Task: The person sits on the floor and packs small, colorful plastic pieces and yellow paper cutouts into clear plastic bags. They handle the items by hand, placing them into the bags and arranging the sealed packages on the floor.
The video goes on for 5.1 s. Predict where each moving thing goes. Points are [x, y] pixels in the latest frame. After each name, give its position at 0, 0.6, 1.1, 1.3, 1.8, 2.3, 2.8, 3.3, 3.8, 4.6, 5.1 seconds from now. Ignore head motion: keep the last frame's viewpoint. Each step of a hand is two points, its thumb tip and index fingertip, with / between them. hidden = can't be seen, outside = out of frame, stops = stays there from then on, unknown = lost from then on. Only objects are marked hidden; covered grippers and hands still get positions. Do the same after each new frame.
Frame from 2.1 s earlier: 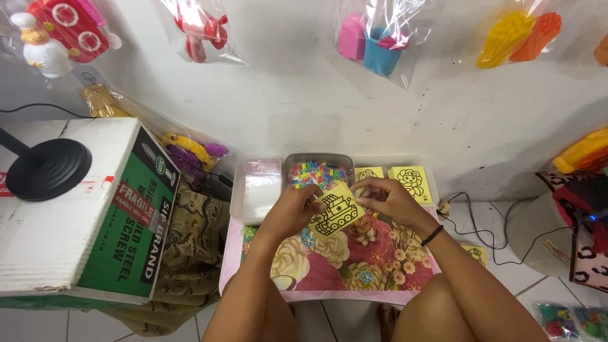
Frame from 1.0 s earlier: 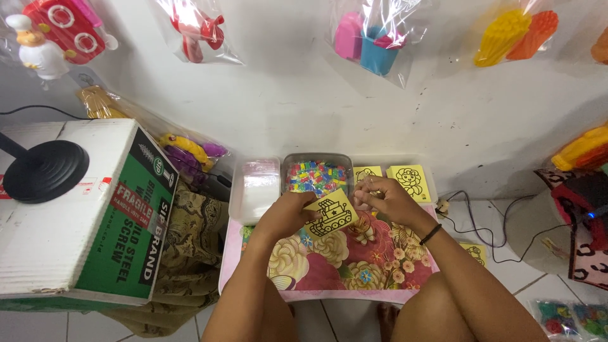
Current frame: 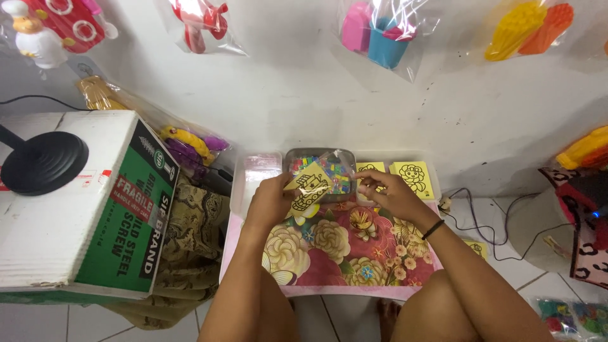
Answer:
clear plastic bag with yellow tank card: [310, 186] [289, 186] [290, 189] [292, 188] [294, 190] [310, 211] [329, 217] stops
bunch of small colorful plastic pieces: hidden hidden hidden hidden hidden [354, 178] [352, 196] [343, 203] [334, 208] [339, 216] [338, 222]
left hand: [297, 192]/[293, 183] [278, 193]/[273, 189] [279, 194]/[275, 192] [281, 196]/[277, 192] [281, 198]/[277, 194] [297, 213]/[295, 205] [314, 218]/[314, 209] [318, 219]/[323, 209] [321, 219]/[324, 206] [317, 216]/[320, 212] [316, 217]/[320, 210]
right hand: [364, 189]/[357, 179] [358, 187]/[346, 184] [330, 187]/[340, 190] [330, 188]/[339, 191] [341, 187]/[346, 190] [359, 180]/[356, 168] [361, 198]/[356, 176] [351, 206]/[349, 190] [348, 215]/[354, 210] [345, 211]/[356, 211] [341, 214]/[356, 213]

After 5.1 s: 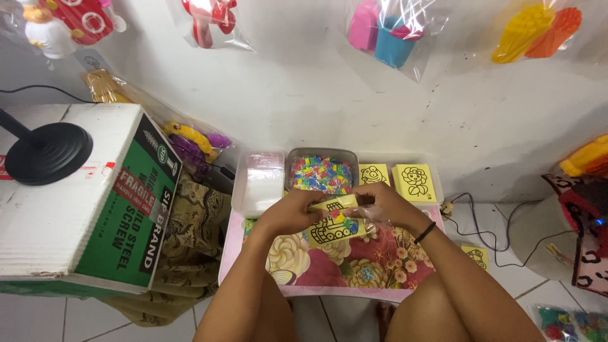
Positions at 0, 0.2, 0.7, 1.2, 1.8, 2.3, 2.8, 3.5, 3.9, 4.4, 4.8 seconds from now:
clear plastic bag with yellow tank card: [335, 220] [333, 218] [339, 217] [337, 221] [339, 223] [345, 221] [344, 218] [329, 210] stops
bunch of small colorful plastic pieces: [343, 221] [344, 219] [341, 206] [339, 209] [336, 208] [336, 205] [332, 204] [319, 196] stops
left hand: [322, 216]/[325, 209] [320, 212]/[322, 208] [325, 214]/[322, 210] [324, 216]/[328, 209] [329, 218]/[328, 206] [330, 215]/[331, 205] [329, 214]/[331, 202] [316, 207]/[315, 196] stops
right hand: [346, 214]/[361, 213] [354, 221]/[344, 204] [354, 198]/[348, 184] [351, 212]/[347, 200] [346, 210]/[345, 205] [346, 204]/[353, 205] [346, 204]/[356, 205] [374, 185]/[369, 195] [371, 234]/[366, 217] [363, 232]/[360, 224] [362, 236]/[364, 227]

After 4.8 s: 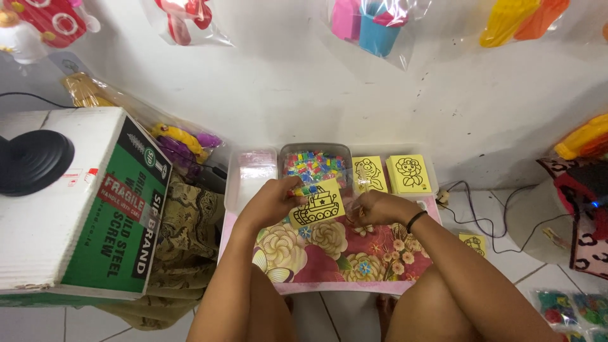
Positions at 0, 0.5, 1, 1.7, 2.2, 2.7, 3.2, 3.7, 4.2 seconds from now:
clear plastic bag with yellow tank card: [316, 203] [315, 204] [317, 204] [316, 201] [320, 199] [322, 200] [330, 198] [326, 189] [322, 187]
bunch of small colorful plastic pieces: [306, 190] [305, 191] [307, 192] [305, 189] [307, 186] [308, 188] [316, 184] [312, 176] [314, 171]
thin wooden stick: hidden hidden hidden [372, 171] [365, 166] [359, 172] [360, 186] [359, 188] [348, 187]
left hand: [303, 201]/[303, 190] [303, 203]/[301, 192] [301, 202]/[303, 191] [301, 201]/[302, 190] [301, 200]/[302, 192] [303, 197]/[304, 190] [310, 194]/[311, 186] [317, 194]/[307, 170] [319, 192]/[308, 171]
right hand: [353, 230]/[355, 220] [359, 227]/[353, 217] [361, 228]/[356, 221] [379, 172]/[379, 181] [367, 171]/[368, 175] [353, 190]/[352, 187] [358, 191]/[360, 190] [357, 187]/[358, 184] [347, 188]/[343, 188]

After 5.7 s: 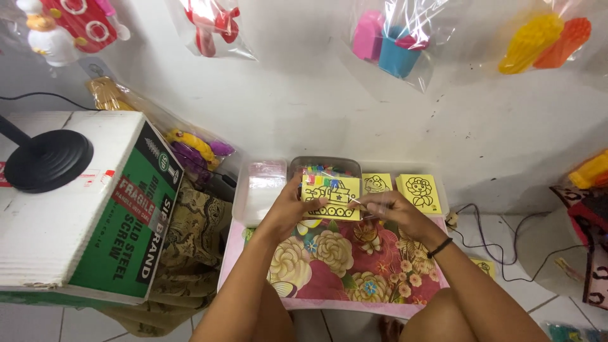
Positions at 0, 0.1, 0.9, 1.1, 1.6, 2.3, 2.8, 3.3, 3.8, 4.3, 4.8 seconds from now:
clear plastic bag with yellow tank card: [332, 198] [331, 197] [328, 195] [329, 195] [325, 192] [342, 200] [357, 210] [342, 202] [337, 201] [342, 204] [345, 206]
bunch of small colorful plastic pieces: [324, 181] [323, 181] [321, 180] [321, 179] [318, 178] [335, 191] [345, 210] [333, 199] [327, 198] [333, 202] [337, 204]
left hand: [327, 202]/[315, 178] [327, 202]/[316, 179] [325, 200]/[315, 181] [324, 199]/[314, 181] [322, 198]/[312, 181] [321, 188]/[319, 183] [340, 221]/[338, 215] [341, 204]/[329, 173] [342, 200]/[325, 171] [349, 204]/[331, 171] [352, 214]/[336, 171]
right hand: [371, 204]/[352, 204] [371, 205]/[351, 204] [364, 203]/[351, 198] [370, 187]/[353, 198] [373, 185]/[348, 199] [367, 198]/[366, 177] [371, 191]/[382, 153] [360, 205]/[366, 159] [356, 218]/[356, 163] [361, 204]/[365, 158] [362, 209]/[362, 157]

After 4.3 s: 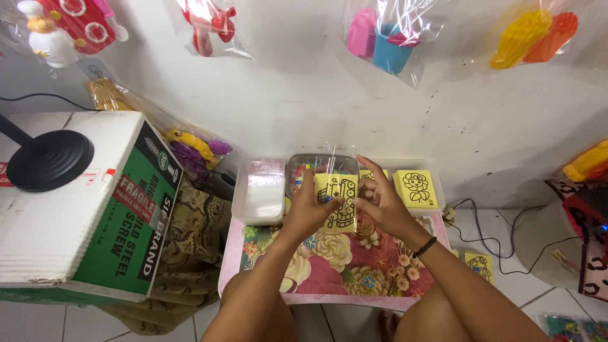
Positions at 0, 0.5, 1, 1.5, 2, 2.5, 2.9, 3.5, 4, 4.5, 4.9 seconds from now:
clear plastic bag with yellow tank card: [336, 201] [340, 203] [341, 201] [340, 201] [339, 202] [339, 199] [338, 198] [338, 199] [341, 206] [339, 210] [336, 218]
bunch of small colorful plastic pieces: [328, 199] [331, 201] [332, 203] [331, 205] [330, 207] [330, 204] [330, 201] [330, 204] [333, 211] [335, 218] [331, 227]
left hand: [343, 201]/[325, 169] [346, 210]/[330, 168] [315, 185]/[311, 171] [314, 188]/[308, 168] [312, 186]/[303, 168] [312, 186]/[308, 177] [313, 188]/[317, 180] [312, 190]/[318, 182] [313, 191]/[313, 165] [322, 195]/[318, 169] [321, 194]/[316, 170]
right hand: [355, 201]/[359, 155] [356, 206]/[356, 154] [358, 203]/[359, 155] [360, 199]/[351, 173] [360, 192]/[351, 172] [362, 189]/[353, 175] [364, 189]/[357, 177] [361, 190]/[355, 180] [361, 187]/[358, 171] [360, 191]/[359, 164] [357, 195]/[361, 158]

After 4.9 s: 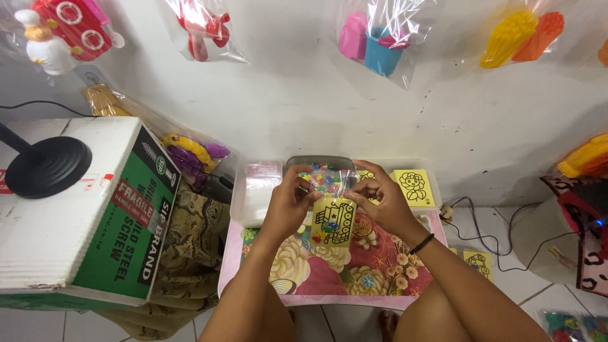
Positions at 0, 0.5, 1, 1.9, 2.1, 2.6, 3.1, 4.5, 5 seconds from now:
clear plastic bag with yellow tank card: [333, 219] [339, 217] [333, 206] [335, 200] [334, 201] [330, 203] [331, 212] [340, 215] [348, 206]
bunch of small colorful plastic pieces: [328, 228] [334, 226] [328, 214] hidden hidden hidden [326, 217] [336, 222] [345, 215]
left hand: [317, 195]/[312, 172] [318, 197]/[311, 167] [310, 190]/[302, 169] [311, 197]/[320, 187] [307, 199]/[319, 192] [310, 200]/[314, 197] [304, 197]/[310, 197] [324, 198]/[322, 192] [326, 207]/[324, 190]
right hand: [353, 196]/[356, 159] [357, 192]/[360, 160] [351, 197]/[348, 172] [352, 193]/[348, 184] [351, 194]/[346, 188] [350, 198]/[346, 193] [351, 197]/[348, 191] [357, 192]/[352, 183] [362, 195]/[365, 164]

